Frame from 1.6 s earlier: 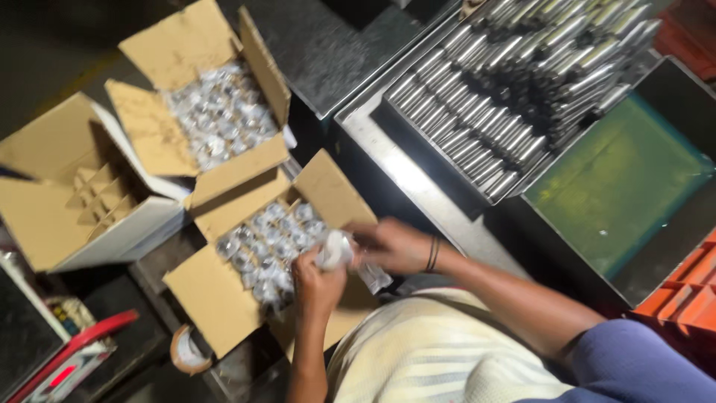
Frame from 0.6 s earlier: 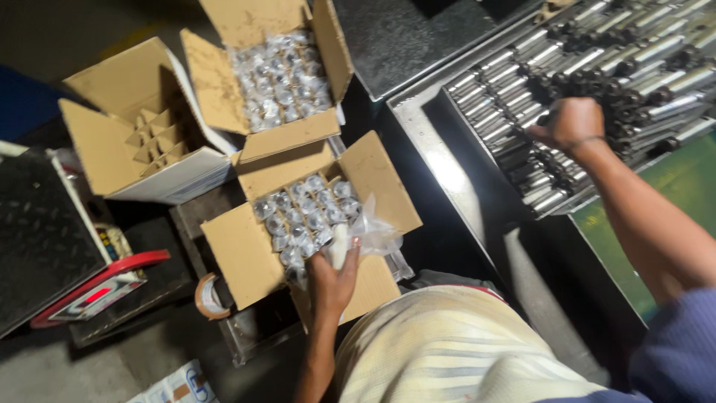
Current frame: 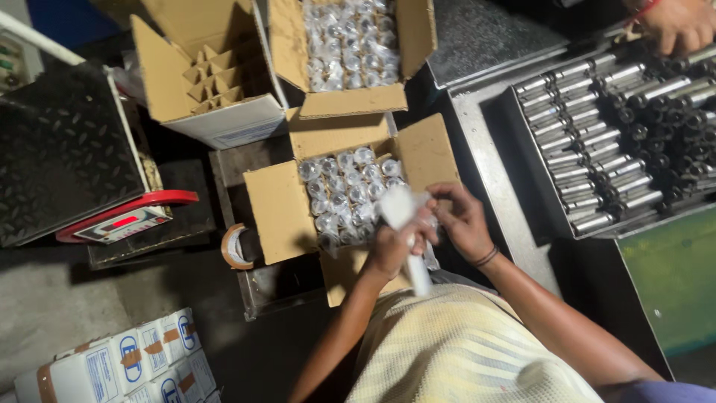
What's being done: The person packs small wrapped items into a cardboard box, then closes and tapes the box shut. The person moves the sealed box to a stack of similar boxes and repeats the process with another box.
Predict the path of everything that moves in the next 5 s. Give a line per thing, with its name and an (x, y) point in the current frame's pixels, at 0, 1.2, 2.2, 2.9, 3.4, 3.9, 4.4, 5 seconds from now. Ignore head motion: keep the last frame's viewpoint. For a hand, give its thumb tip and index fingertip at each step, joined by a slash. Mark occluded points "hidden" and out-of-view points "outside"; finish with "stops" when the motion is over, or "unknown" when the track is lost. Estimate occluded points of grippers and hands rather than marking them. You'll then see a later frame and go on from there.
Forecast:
white cardboard box with plain top: (351, 199) (371, 200) (340, 271) (350, 267) (376, 254) (367, 257) stops
brown packing tape roll: (238, 246) (238, 246) (238, 246) (238, 246) (244, 245) (356, 255) (358, 255) (355, 244)
bundle of small plastic bags: (405, 229) (335, 254) (252, 271) (323, 265) (357, 274) (389, 282) stops
left hand: (422, 220)/(432, 213) (348, 251)/(348, 254) (289, 285)/(250, 266) (333, 263)/(315, 240) (376, 269)/(373, 263) (387, 279)/(371, 265) (393, 279)/(368, 257) (385, 272)/(371, 268)
right hand: (433, 205)/(424, 194) (435, 230)/(441, 246) (360, 304)/(353, 264) (370, 301)/(354, 231) (269, 267)/(267, 252) (381, 265)/(368, 245) (331, 222)/(327, 223) (336, 211)/(332, 202)

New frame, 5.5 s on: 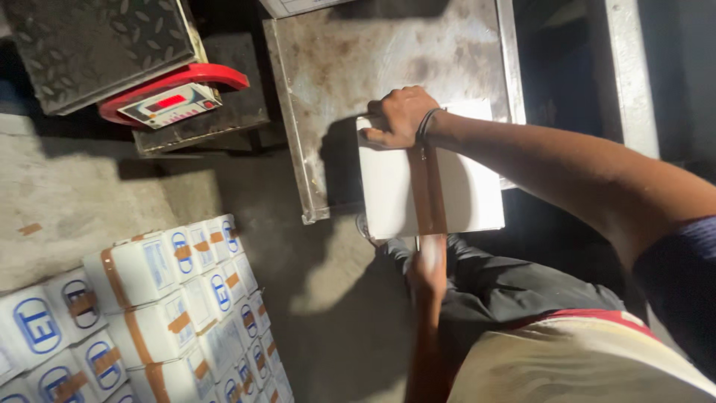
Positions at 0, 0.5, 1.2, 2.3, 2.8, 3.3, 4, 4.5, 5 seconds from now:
white cardboard box with plain top: (431, 170) (433, 166) (433, 166) (427, 178) (156, 32) (158, 26) (220, 40) (298, 340) outside
brown packing tape roll: (431, 272) (435, 253) (339, 252) (308, 161) stops
bundle of small plastic bags: (428, 255) (417, 243) (348, 278) (367, 256) (146, 125) (155, 195) (200, 94) (319, 371) outside
left hand: (441, 258)/(437, 249) (440, 228)/(434, 228) (371, 280)/(361, 288) (376, 258)/(376, 266) (160, 133)/(160, 140) (148, 168)/(164, 167) (212, 88)/(219, 91) (321, 356)/(331, 354) outside
right hand: (366, 139)/(373, 114) (433, 250)/(436, 228) (350, 275)/(344, 248) (484, 97)/(468, 111) outside outside unknown

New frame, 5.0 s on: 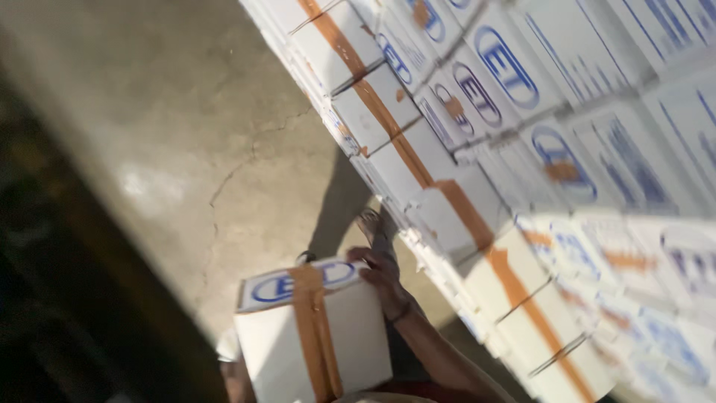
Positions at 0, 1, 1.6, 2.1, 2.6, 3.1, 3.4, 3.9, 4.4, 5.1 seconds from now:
white cardboard box with plain top: (313, 334) (400, 170) hidden hidden hidden hidden hidden hidden hidden hidden
bundle of small plastic bags: (228, 347) (379, 298) outside outside outside outside outside outside outside outside
left hand: (272, 335)/(269, 341) (387, 290)/(386, 288) outside outside outside outside outside outside outside outside
right hand: (362, 266)/(351, 252) (341, 184)/(339, 182) outside outside outside outside outside outside outside outside

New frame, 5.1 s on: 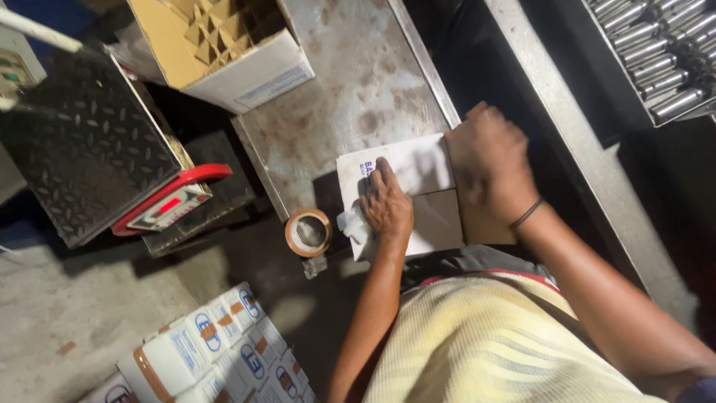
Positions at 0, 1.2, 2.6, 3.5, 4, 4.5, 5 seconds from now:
brown packing tape roll: (309, 233) (304, 235) (415, 188) (385, 196) (402, 308) (395, 268) (413, 266)
bundle of small plastic bags: (356, 224) (422, 206) (428, 230) (396, 239) (378, 329) (379, 292) (398, 277)
left hand: (391, 187)/(377, 157) (417, 217)/(412, 196) (441, 223)/(411, 197) (407, 220)/(388, 216) (401, 286)/(393, 284) (411, 255)/(404, 263) (411, 264)/(408, 265)
right hand: (465, 166)/(464, 135) (312, 263)/(307, 253) (395, 150)/(390, 153) (348, 165)/(365, 163) (339, 165)/(348, 161) (365, 242)/(357, 224) (399, 242)/(406, 253)

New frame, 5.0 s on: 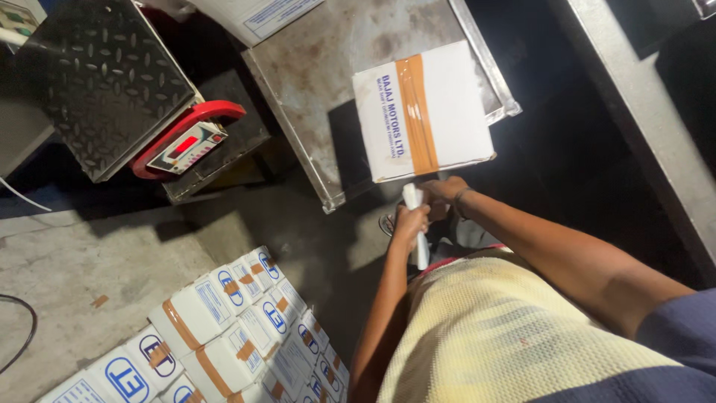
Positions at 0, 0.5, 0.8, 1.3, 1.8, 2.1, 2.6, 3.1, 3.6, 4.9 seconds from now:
white cardboard box printed Bajaj Motors: (423, 112) (423, 112) (423, 112) (431, 137) (405, 110) (250, 108) (192, 127) (212, 121) (273, 99) outside
brown packing tape roll: (432, 201) (435, 205) (354, 208) (305, 157) stops
bundle of small plastic bags: (416, 218) (371, 248) (370, 263) (325, 245) (279, 227) (251, 216) (187, 182) (122, 147) (233, 183) outside
left hand: (429, 205)/(426, 206) (384, 250)/(375, 252) (382, 257)/(379, 259) (395, 144)/(402, 158) (340, 176)/(358, 186) (229, 190)/(252, 197) (182, 181)/(201, 184) (134, 145)/(146, 150) (253, 170)/(259, 169) outside
right hand: (416, 181)/(424, 193) (422, 189)/(427, 190) (366, 223)/(361, 209) (457, 92)/(453, 83) (425, 35)/(416, 37) (232, 9)/(228, 12) (230, 56)/(233, 60) (156, 18)/(165, 31) (197, 21)/(201, 39) outside

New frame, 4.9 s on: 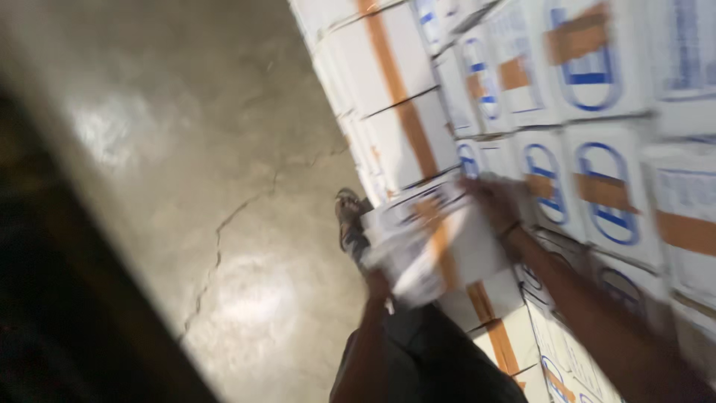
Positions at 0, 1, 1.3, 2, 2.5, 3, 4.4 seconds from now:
bundle of small plastic bags: (380, 280) outside outside outside outside outside outside
left hand: (402, 264)/(389, 267) outside outside outside outside outside outside
right hand: (449, 207)/(440, 199) outside outside outside outside outside outside

